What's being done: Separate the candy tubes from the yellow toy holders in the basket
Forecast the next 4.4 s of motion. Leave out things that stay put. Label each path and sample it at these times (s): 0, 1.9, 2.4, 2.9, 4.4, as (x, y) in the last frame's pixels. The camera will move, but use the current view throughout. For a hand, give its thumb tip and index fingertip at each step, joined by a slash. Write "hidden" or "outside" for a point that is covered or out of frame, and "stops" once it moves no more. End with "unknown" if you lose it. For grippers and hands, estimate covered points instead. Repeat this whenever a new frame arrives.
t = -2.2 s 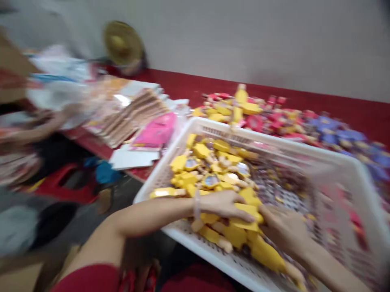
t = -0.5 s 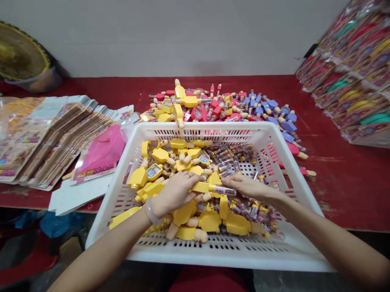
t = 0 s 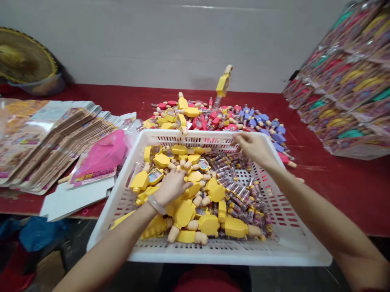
right hand: (234, 135)/(232, 137) (222, 186)/(224, 194) (222, 180)/(218, 197) (223, 182)/(220, 193) (218, 187)/(217, 190)

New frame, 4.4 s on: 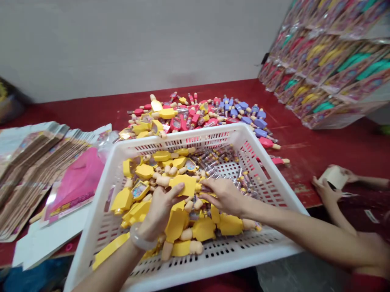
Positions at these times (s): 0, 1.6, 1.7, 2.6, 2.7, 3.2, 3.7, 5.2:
yellow toy holder: hidden (174, 182) (174, 180) (196, 202) (197, 205) (202, 210) (202, 211) (204, 214)
clear candy tube with yellow cap: hidden hidden hidden (210, 192) (209, 198) (214, 202) (215, 206) hidden
left hand: (187, 183)/(186, 176) (177, 187)/(168, 180) (177, 183)/(170, 177) (203, 208)/(197, 199) (205, 208)/(200, 203) (208, 216)/(203, 205) stops
right hand: (202, 194)/(204, 195) (235, 179)/(232, 178) (240, 182)/(237, 180) (212, 193)/(210, 191) (212, 195)/(210, 193) (216, 201)/(215, 200) (215, 206)/(212, 204) (216, 205)/(215, 203)

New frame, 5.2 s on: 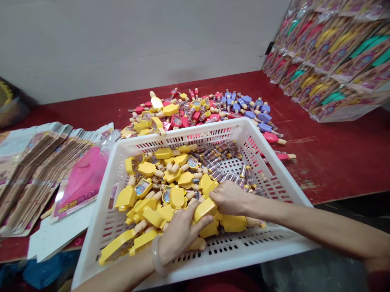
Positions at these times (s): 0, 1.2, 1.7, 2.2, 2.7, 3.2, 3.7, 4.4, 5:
yellow toy holder: (205, 211) (202, 208) (202, 201) (163, 103) (170, 109) hidden hidden hidden hidden
yellow toy holder: hidden hidden hidden hidden hidden (180, 176) (176, 172) (183, 180) (192, 203)
clear candy tube with yellow cap: hidden (216, 202) (218, 195) (161, 84) hidden hidden hidden hidden hidden
clear candy tube with yellow cap: hidden hidden hidden hidden hidden hidden hidden (205, 178) (210, 196)
left hand: (210, 214)/(205, 204) (196, 210)/(203, 199) (196, 206)/(201, 193) (168, 116)/(169, 120) (191, 163)/(180, 155) (180, 177)/(175, 175) (169, 170)/(166, 175) (186, 189)/(181, 168) (199, 228)/(199, 197)
right hand: (217, 202)/(216, 200) (216, 205)/(213, 198) (222, 199)/(219, 189) (238, 175)/(236, 168) (229, 167)/(226, 164) (223, 170)/(219, 164) (210, 178)/(211, 168) (209, 181)/(212, 180) (212, 197)/(209, 195)

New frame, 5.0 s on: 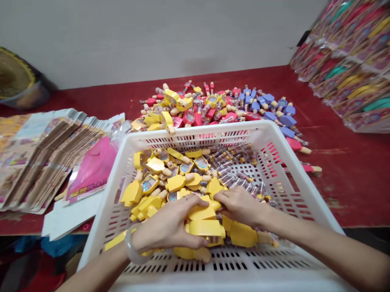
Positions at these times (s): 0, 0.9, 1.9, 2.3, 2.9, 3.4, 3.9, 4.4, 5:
yellow toy holder: (201, 213) (205, 205) (193, 212) (197, 214) (195, 221) (201, 217) (201, 213) (202, 226) (198, 223)
yellow toy holder: (204, 229) (205, 217) (202, 219) (201, 218) (201, 225) (204, 225) (200, 223) hidden hidden
clear candy tube with yellow cap: (219, 204) (225, 193) (225, 194) (224, 198) (221, 206) (226, 203) (220, 203) (222, 213) (226, 213)
left hand: (207, 245)/(209, 207) (202, 225)/(208, 197) (201, 231)/(206, 199) (199, 231)/(207, 200) (203, 245)/(207, 207) (201, 240)/(208, 206) (199, 225)/(207, 193) (211, 228)/(204, 223) (207, 226)/(206, 211)
right hand: (221, 206)/(218, 203) (224, 191)/(228, 194) (222, 200)/(221, 194) (221, 204)/(225, 206) (221, 209)/(212, 204) (224, 207)/(224, 204) (216, 203)/(221, 207) (226, 205)/(225, 209) (218, 219)/(220, 211)

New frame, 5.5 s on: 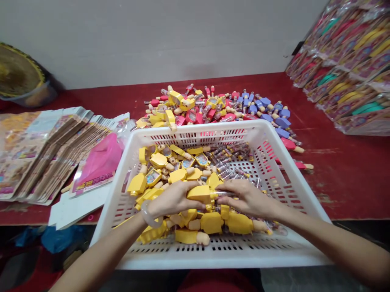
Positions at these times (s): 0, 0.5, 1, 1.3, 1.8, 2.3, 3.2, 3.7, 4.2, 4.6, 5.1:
yellow toy holder: (200, 195) (199, 194) (201, 191) (201, 185) (184, 105) (184, 105) (184, 105) (184, 105) hidden hidden hidden
yellow toy holder: hidden hidden hidden hidden hidden (206, 181) (208, 206) (205, 200) (181, 119) (179, 105) hidden
clear candy tube with yellow cap: (222, 195) (219, 194) (220, 191) (219, 185) hidden hidden hidden hidden hidden hidden hidden
left hand: (206, 206)/(204, 192) (208, 207)/(206, 198) (204, 202)/(201, 192) (204, 194)/(199, 186) (192, 141)/(195, 133) (208, 193)/(208, 174) (217, 215)/(211, 214) (203, 205)/(211, 193) (182, 129)/(182, 114) (179, 112)/(176, 101) (202, 145)/(202, 143)
right hand: (218, 198)/(217, 195) (216, 201)/(212, 192) (214, 194)/(217, 197) (217, 174)/(218, 186) (236, 166)/(240, 164) (230, 170)/(226, 160) (223, 201)/(220, 202) (220, 203)/(224, 204) (228, 155)/(228, 139) (234, 151)/(232, 144) (229, 161)/(224, 161)

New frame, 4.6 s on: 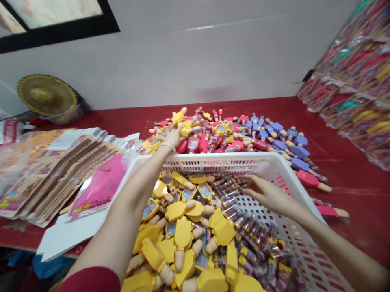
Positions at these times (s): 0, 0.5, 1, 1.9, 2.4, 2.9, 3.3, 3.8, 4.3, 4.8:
yellow toy holder: hidden hidden (194, 210) (203, 253) (206, 285) (208, 280) (208, 261) (188, 155) (180, 148) (180, 148)
yellow toy holder: hidden hidden hidden hidden hidden hidden hidden hidden (194, 210) (194, 179)
clear candy tube with yellow cap: hidden hidden hidden hidden hidden hidden hidden hidden (237, 186) (218, 197)
left hand: (186, 138)/(183, 127) (206, 176)/(206, 174) (184, 200)/(182, 198) (205, 284)/(210, 247) outside outside/(213, 271) (204, 282)/(214, 256) (184, 168)/(186, 155) (193, 209)/(196, 198) (185, 153)/(193, 161)
right hand: (243, 189)/(240, 178) (238, 197)/(232, 195) (230, 193)/(234, 193) (228, 254)/(227, 250) (227, 263)/(227, 267) (229, 278)/(226, 269) (228, 270)/(224, 261) (239, 183)/(237, 176) (238, 190)/(240, 185) (208, 197)/(210, 186)

